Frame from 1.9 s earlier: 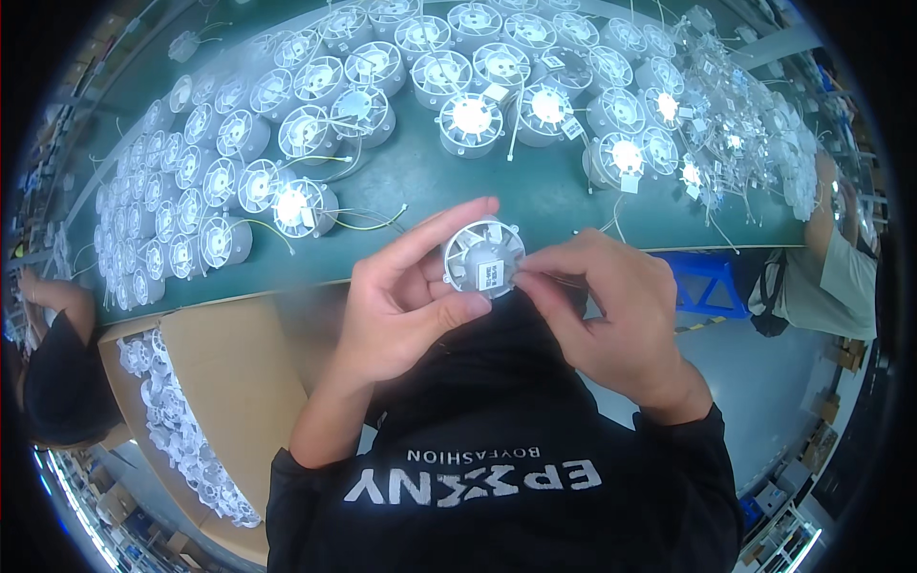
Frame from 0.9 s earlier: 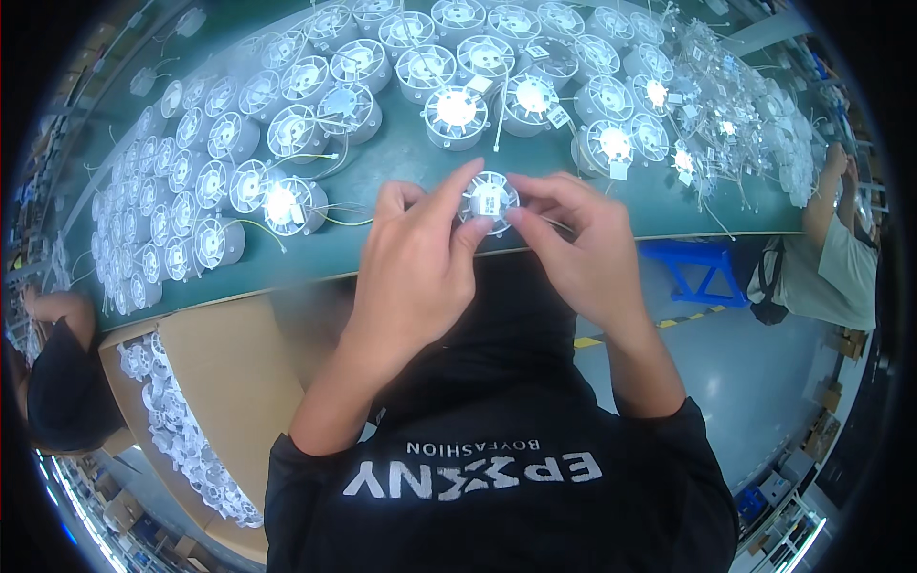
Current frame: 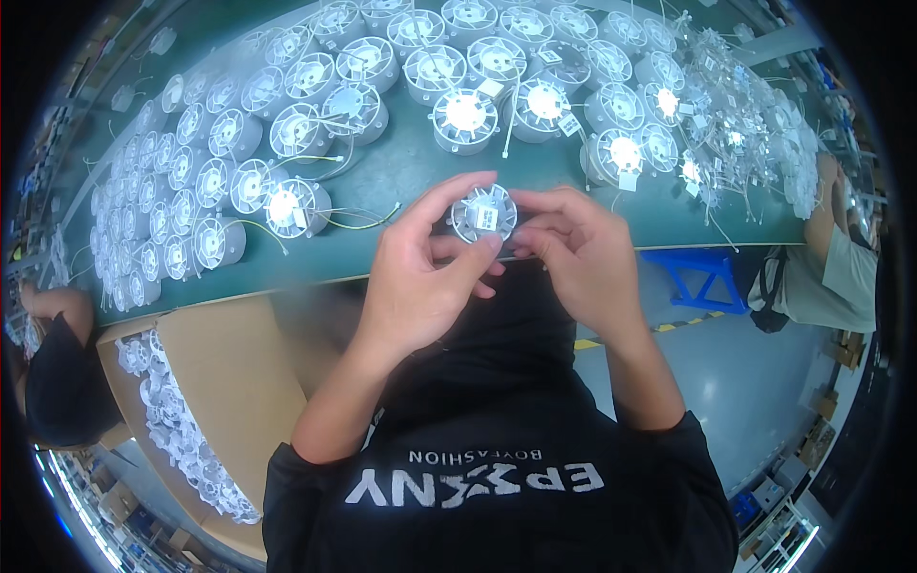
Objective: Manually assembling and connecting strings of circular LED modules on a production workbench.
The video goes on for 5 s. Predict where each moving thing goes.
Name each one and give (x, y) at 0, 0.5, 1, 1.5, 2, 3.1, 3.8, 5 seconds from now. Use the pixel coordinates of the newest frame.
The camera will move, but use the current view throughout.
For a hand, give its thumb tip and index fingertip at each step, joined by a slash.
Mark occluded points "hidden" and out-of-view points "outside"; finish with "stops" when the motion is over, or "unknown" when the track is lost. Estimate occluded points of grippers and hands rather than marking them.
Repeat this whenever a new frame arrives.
round white LED module with metal plate and wires: (484, 216) (480, 216) (478, 212) (491, 214) (491, 214) (553, 200) (536, 225) (511, 204)
right hand: (523, 243)/(514, 202) (513, 213)/(494, 178) (499, 235)/(495, 220) (506, 204)/(502, 185) (497, 219)/(488, 178) (559, 212)/(554, 185) (561, 237)/(553, 207) (529, 208)/(549, 198)

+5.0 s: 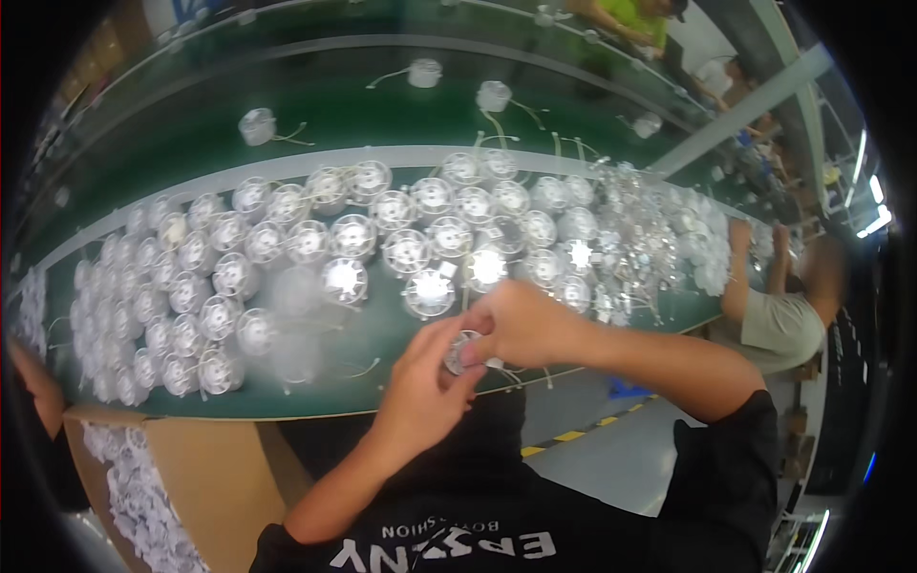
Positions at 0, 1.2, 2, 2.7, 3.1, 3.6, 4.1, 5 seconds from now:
round white LED module with metal plate and wires: (466, 352) (488, 358) (312, 163) hidden hidden hidden hidden hidden
round white LED module with wire lead: hidden hidden (618, 101) (618, 101) (603, 95) (528, 51) hidden hidden
round white LED module with metal plate and wires: (577, 255) (577, 255) (577, 255) (577, 255) (577, 255) (577, 255) (577, 255) (600, 271)
left hand: (476, 376)/(466, 317) (486, 367)/(481, 323) (324, 204)/(317, 128) (385, 24)/(407, 16) (562, 97)/(564, 84) (440, 41)/(465, 36) (555, 119)/(598, 121) (389, 435)/(415, 399)
right hand: (479, 354)/(493, 344) (495, 358)/(489, 350) (616, 336)/(616, 325) (578, 354)/(579, 339) (570, 361)/(571, 343) (570, 350)/(573, 333) (584, 337)/(586, 327) (634, 295)/(634, 285)

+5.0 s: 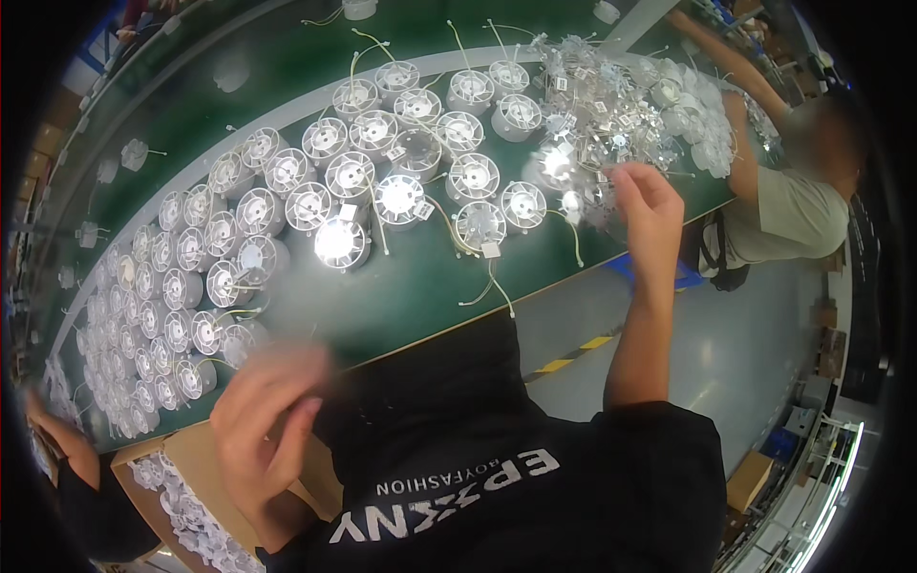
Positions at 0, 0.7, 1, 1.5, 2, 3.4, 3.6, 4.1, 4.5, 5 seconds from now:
round white LED module with metal plate and wires: (553, 163) (534, 155) (529, 158) (545, 149) (365, 311) (370, 313) (371, 314) (374, 312) (373, 302) (374, 310)
right hand: (607, 185)/(605, 173) (584, 175)/(575, 163) (581, 175)/(580, 146) (574, 168)/(546, 125) (424, 338)/(398, 306) (414, 306)/(401, 302) (406, 304)/(397, 299) (385, 297)/(385, 288) (391, 294)/(385, 281) (399, 284)/(382, 288)

